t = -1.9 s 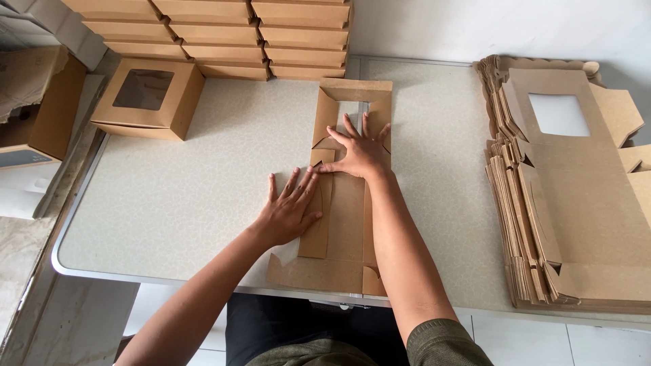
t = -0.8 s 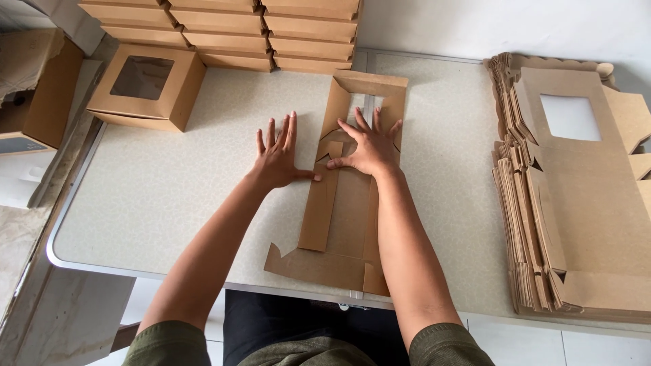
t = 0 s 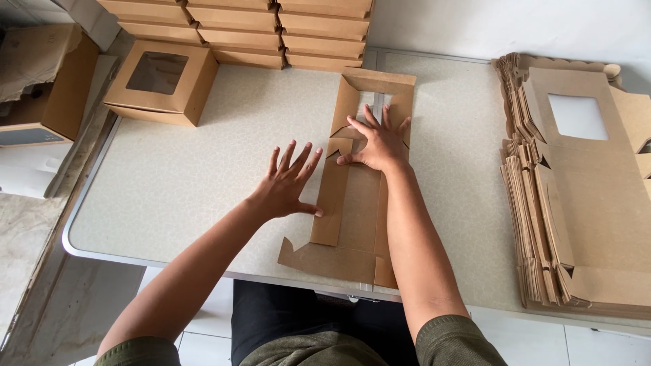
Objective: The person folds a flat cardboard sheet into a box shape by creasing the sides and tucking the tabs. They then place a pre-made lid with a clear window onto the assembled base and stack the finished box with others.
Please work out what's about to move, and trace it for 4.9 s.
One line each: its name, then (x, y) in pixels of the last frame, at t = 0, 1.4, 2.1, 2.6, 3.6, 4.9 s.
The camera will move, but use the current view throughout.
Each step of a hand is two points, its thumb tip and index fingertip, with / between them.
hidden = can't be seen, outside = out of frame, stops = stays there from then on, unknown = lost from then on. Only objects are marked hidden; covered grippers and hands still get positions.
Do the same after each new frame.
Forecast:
brown cardboard window box: (361, 183) (359, 184) (362, 177) (362, 171) stops
left hand: (324, 221)/(320, 149) (296, 250)/(314, 187) (325, 271)/(334, 189) (321, 260)/(330, 177) (307, 258)/(328, 185) (393, 211)/(380, 216)
right hand: (334, 164)/(348, 119) (335, 189)/(339, 156) (331, 202)/(330, 184) (326, 260)/(335, 179) (324, 259)/(334, 181) (419, 248)/(416, 238)

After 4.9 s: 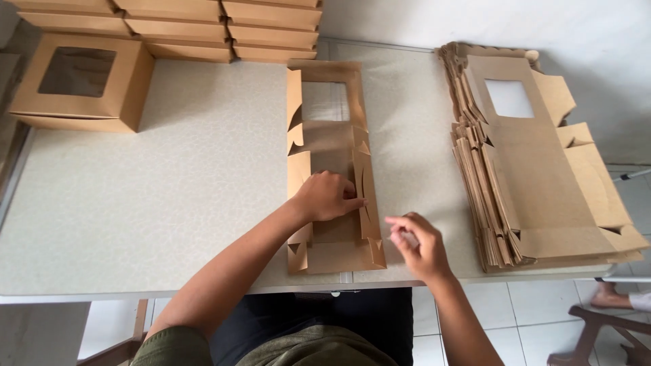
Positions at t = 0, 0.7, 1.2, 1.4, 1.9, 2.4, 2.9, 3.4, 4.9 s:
brown cardboard window box: (330, 163) (323, 158) (322, 158) (323, 158) (322, 157) (326, 155) (325, 152) (335, 151) (345, 151)
left hand: (364, 201)/(352, 207) (363, 201)/(358, 199) (362, 214)/(361, 203) (363, 217)/(365, 199) (366, 208)/(371, 200) (357, 205)/(371, 201) (355, 195)/(374, 187) (346, 179)/(348, 179) (342, 198)/(336, 195)
right hand: (392, 233)/(388, 224) (366, 246)/(372, 228) (365, 231)/(372, 219) (363, 228)/(370, 219) (364, 213)/(376, 209) (367, 218)/(375, 216) (384, 211)/(386, 212) (408, 193)/(408, 190) (361, 231)/(358, 232)

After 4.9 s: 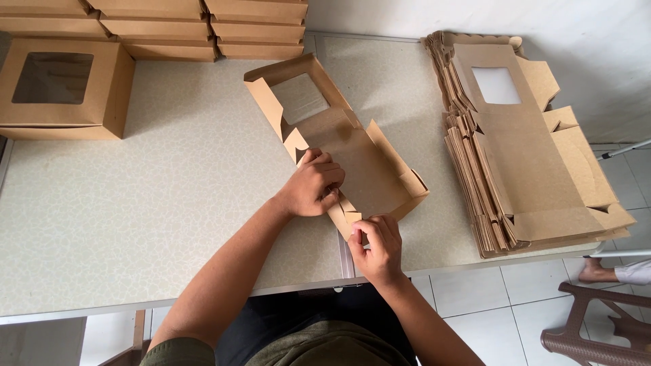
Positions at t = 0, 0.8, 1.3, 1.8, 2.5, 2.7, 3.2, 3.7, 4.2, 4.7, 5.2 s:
brown cardboard window box: (338, 147) (339, 145) (339, 145) (339, 145) (319, 148) (302, 149) (286, 153) (281, 154) (282, 154) (280, 150) (275, 151)
left hand: (337, 195)/(331, 192) (336, 196)/(331, 195) (335, 195)/(328, 197) (352, 211)/(348, 207) (337, 214)/(332, 211) (358, 240)/(350, 202) (328, 246)/(341, 207) (324, 237)/(316, 219) (312, 230)/(306, 189) stops
right hand: (359, 227)/(356, 228) (349, 223)/(352, 215) (343, 223)/(343, 218) (351, 236)/(352, 225) (388, 199)/(390, 196) (363, 215)/(362, 210) (350, 165)/(348, 157) (323, 148)/(316, 125) (327, 150)/(321, 149) (321, 160)/(316, 163) (317, 171)/(314, 171)

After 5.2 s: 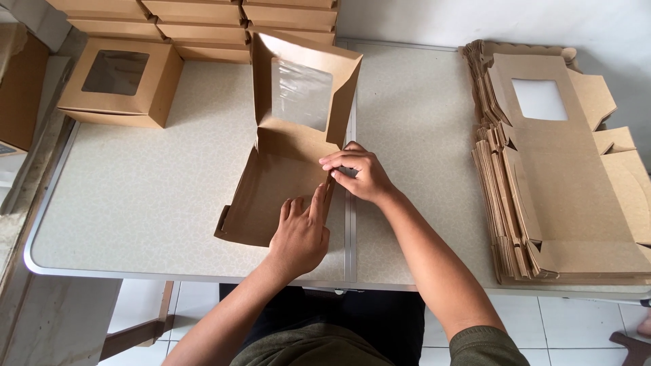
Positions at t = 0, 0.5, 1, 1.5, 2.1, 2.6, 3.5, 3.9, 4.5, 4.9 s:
brown cardboard window box: (291, 148) (294, 147) (300, 152) (303, 143) (323, 138) (324, 138) (352, 147) stops
left hand: (320, 228)/(321, 187) (327, 218)/(318, 180) (264, 160)/(266, 133) (284, 157)/(272, 125) (273, 134)/(269, 111) (262, 126)/(267, 118) (306, 154)/(304, 144) (308, 156)/(306, 153) (301, 153)/(313, 154) (303, 156)/(308, 161)
right hand: (330, 171)/(326, 172) (338, 175)/(335, 178) (348, 172)/(345, 176) (349, 168)/(345, 172) (369, 151)/(365, 159) (367, 154)/(364, 162) (392, 145)/(391, 150) (390, 145)/(386, 150) (380, 139)/(383, 136) (376, 146)/(387, 134)

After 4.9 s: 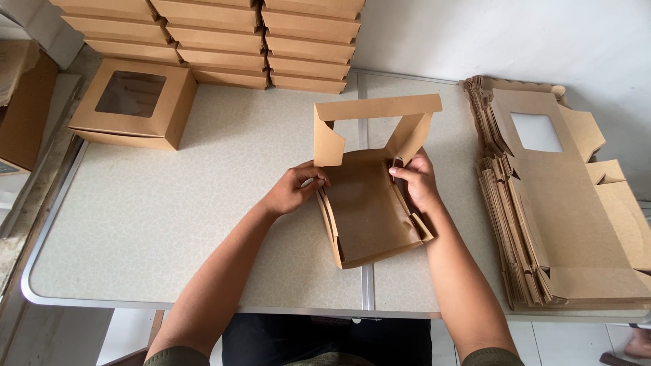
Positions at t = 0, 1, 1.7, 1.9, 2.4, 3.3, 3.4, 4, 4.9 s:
brown cardboard window box: (368, 175) (353, 170) (352, 167) (351, 169) (355, 173) (358, 168) (359, 168) (363, 164) (369, 164)
left hand: (323, 182)/(327, 187) (302, 167)/(309, 165) (320, 164)/(291, 145) (318, 161)/(288, 135) (314, 166)/(303, 133) (307, 167)/(310, 132) (307, 166)/(309, 130) (311, 170)/(313, 135) (321, 172)/(318, 137)
right hand: (390, 173)/(401, 162) (386, 174)/(397, 171) (388, 162)/(411, 159) (394, 161)/(415, 154) (398, 163)/(420, 151) (402, 162)/(403, 135) (401, 163)/(401, 136) (412, 151)/(405, 133) (420, 150)/(418, 127)

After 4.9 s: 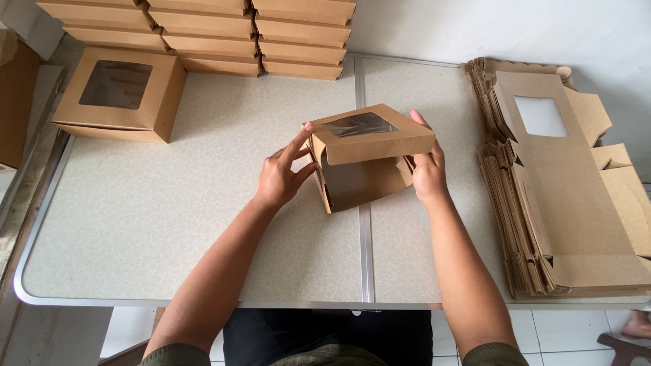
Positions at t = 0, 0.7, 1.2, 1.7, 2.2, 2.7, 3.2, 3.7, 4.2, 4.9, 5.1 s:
brown cardboard window box: (366, 155) (365, 153) (367, 150) (346, 145) (311, 142) (313, 142) (314, 144) (318, 141) stops
left hand: (317, 164)/(313, 127) (314, 165)/(313, 129) (317, 171)/(320, 135) (289, 160)/(297, 115) (224, 124)/(257, 103) (250, 130)/(269, 105) (253, 130)/(271, 109) (258, 128)/(278, 105) (261, 129)/(280, 104) (259, 136)/(276, 108) (258, 139)/(275, 109)
right hand: (419, 138)/(418, 114) (415, 138)/(410, 120) (420, 139)/(411, 123) (384, 153)/(395, 123) (370, 169)/(384, 130) (351, 171)/(369, 130) (353, 162)/(369, 127) (351, 169)/(365, 129) (354, 170)/(364, 132) (371, 170)/(359, 139) (371, 173)/(359, 141)

